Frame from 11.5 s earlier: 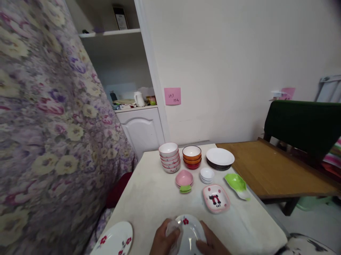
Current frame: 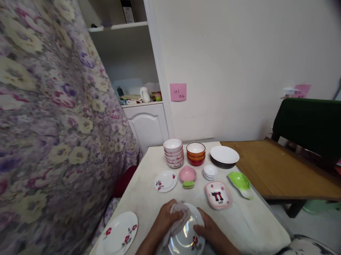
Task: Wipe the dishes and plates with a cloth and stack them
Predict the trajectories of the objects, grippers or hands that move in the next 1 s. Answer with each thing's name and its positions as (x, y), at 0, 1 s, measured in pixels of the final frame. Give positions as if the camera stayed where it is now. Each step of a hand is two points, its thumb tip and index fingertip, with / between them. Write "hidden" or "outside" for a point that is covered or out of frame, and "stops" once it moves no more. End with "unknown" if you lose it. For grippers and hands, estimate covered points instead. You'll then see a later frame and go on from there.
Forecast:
pale wiping cloth: (178, 216) (170, 229)
left hand: (183, 214)/(179, 212) (173, 225)/(171, 224)
right hand: (194, 227)/(189, 213) (187, 238)/(180, 224)

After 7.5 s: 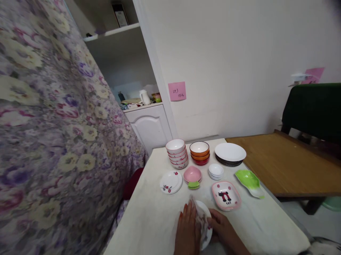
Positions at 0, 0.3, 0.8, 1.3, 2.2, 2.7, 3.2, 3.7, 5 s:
white plate with red flowers: (200, 225) (196, 225) (194, 225) (196, 228) (200, 234) (201, 235) (201, 236) (202, 236) (203, 227)
pale wiping cloth: (198, 218) (185, 218) (183, 219) (185, 221) (189, 220) (191, 219) (192, 219) (193, 219) (193, 213)
left hand: (195, 225)/(194, 207) (184, 218)/(182, 208) (186, 212)/(186, 215) (189, 216)/(188, 217) (195, 219)/(193, 217) (196, 216)/(194, 214) (197, 216)/(195, 215) (197, 213)/(195, 213) (190, 218)/(188, 202)
right hand: (206, 219)/(201, 214) (208, 219)/(203, 211) (205, 219)/(199, 209) (203, 232)/(194, 216) (209, 239)/(197, 216) (210, 235)/(199, 212) (209, 234)/(201, 213) (210, 229)/(200, 211) (209, 217)/(203, 210)

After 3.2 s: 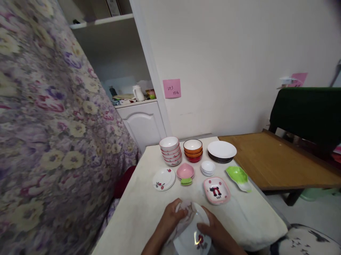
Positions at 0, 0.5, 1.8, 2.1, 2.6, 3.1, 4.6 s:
white plate with red flowers: (192, 229) (193, 229) (193, 221) (190, 217) (190, 216) (189, 216) (194, 222)
pale wiping cloth: (184, 214) (185, 214) (184, 208) (205, 227) (202, 223) (201, 223) (184, 211)
left hand: (189, 211)/(186, 210) (188, 208)/(186, 208) (181, 213)/(180, 198) (205, 231)/(204, 213) (200, 229)/(200, 208) (197, 230)/(197, 210) (182, 213)/(178, 199)
right hand: (199, 226)/(192, 208) (200, 222)/(191, 205) (200, 211)/(194, 204) (205, 206)/(196, 205) (204, 207)/(195, 202) (204, 208)/(195, 204) (200, 214)/(194, 207)

